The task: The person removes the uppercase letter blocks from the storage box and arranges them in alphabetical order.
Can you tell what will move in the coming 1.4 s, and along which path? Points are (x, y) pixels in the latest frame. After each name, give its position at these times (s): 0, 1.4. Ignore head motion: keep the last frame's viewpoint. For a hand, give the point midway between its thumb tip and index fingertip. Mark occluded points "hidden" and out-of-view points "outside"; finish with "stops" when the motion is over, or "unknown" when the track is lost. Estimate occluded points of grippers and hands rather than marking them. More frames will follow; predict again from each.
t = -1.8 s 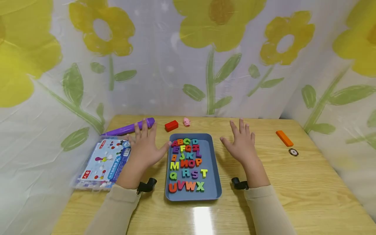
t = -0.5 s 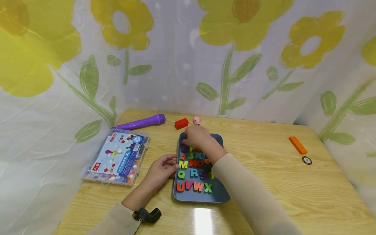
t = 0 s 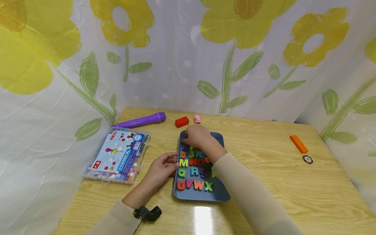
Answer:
right hand: (181, 142) (194, 130)

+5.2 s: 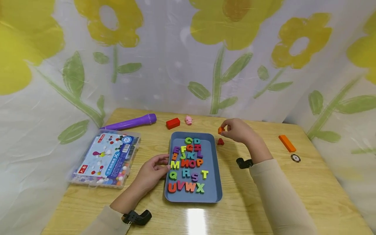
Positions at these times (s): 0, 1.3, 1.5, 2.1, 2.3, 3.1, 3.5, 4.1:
orange letter B block: (221, 130) (229, 141) stops
green letter C block: (189, 140) (189, 140) (189, 140) (189, 140) (189, 140) (186, 140) (186, 141) (210, 130)
right hand: (215, 132) (223, 142) (220, 135) (190, 136) (187, 138) (184, 143) (182, 143) (205, 131)

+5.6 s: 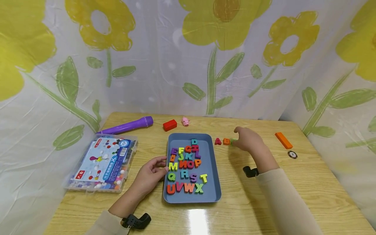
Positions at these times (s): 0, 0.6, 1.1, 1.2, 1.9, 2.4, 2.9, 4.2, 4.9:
teal letter D block: (194, 142) (194, 142) (193, 142) (194, 142) (193, 142) (194, 142) (207, 131) (243, 143) (244, 143)
right hand: (227, 136) (191, 140) (190, 142) (190, 143) (190, 142) (190, 144) (202, 132) (238, 142) (195, 134)

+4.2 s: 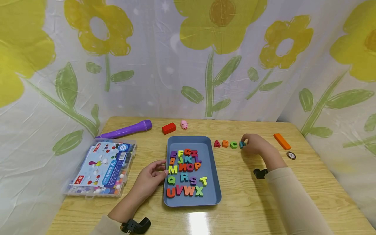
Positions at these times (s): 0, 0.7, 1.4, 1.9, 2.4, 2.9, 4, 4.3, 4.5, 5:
purple letter E block: (174, 154) (174, 154) (172, 154) (173, 151) (204, 135) (218, 150) stops
right hand: (237, 144) (194, 136) (170, 154) (170, 151) (201, 138) (216, 150) (193, 137) (177, 144) (176, 150) (176, 152)

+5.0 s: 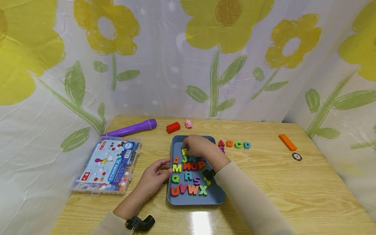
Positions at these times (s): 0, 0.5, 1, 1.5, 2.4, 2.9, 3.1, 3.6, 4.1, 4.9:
yellow letter F block: (184, 152) (193, 143) (228, 143) (229, 151) stops
red letter G block: (192, 151) (192, 151) (192, 151) (192, 151) (192, 151) (192, 151) (192, 150) (192, 150) (191, 149) (227, 136)
right hand: (180, 151) (190, 143) (223, 144) (226, 150) (202, 140) (184, 148) (186, 151) (190, 151) (188, 150) (222, 138)

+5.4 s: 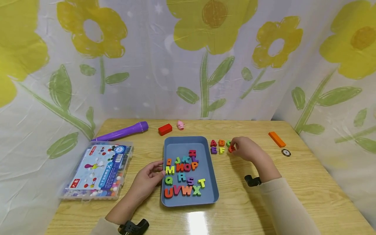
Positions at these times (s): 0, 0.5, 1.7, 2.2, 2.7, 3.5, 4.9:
crimson letter H block: (192, 153) (192, 153) (192, 153) (192, 155) (192, 155) (187, 151) (239, 149)
right hand: (226, 149) (226, 152) (189, 139) (185, 149) (187, 151) (185, 152) (235, 150)

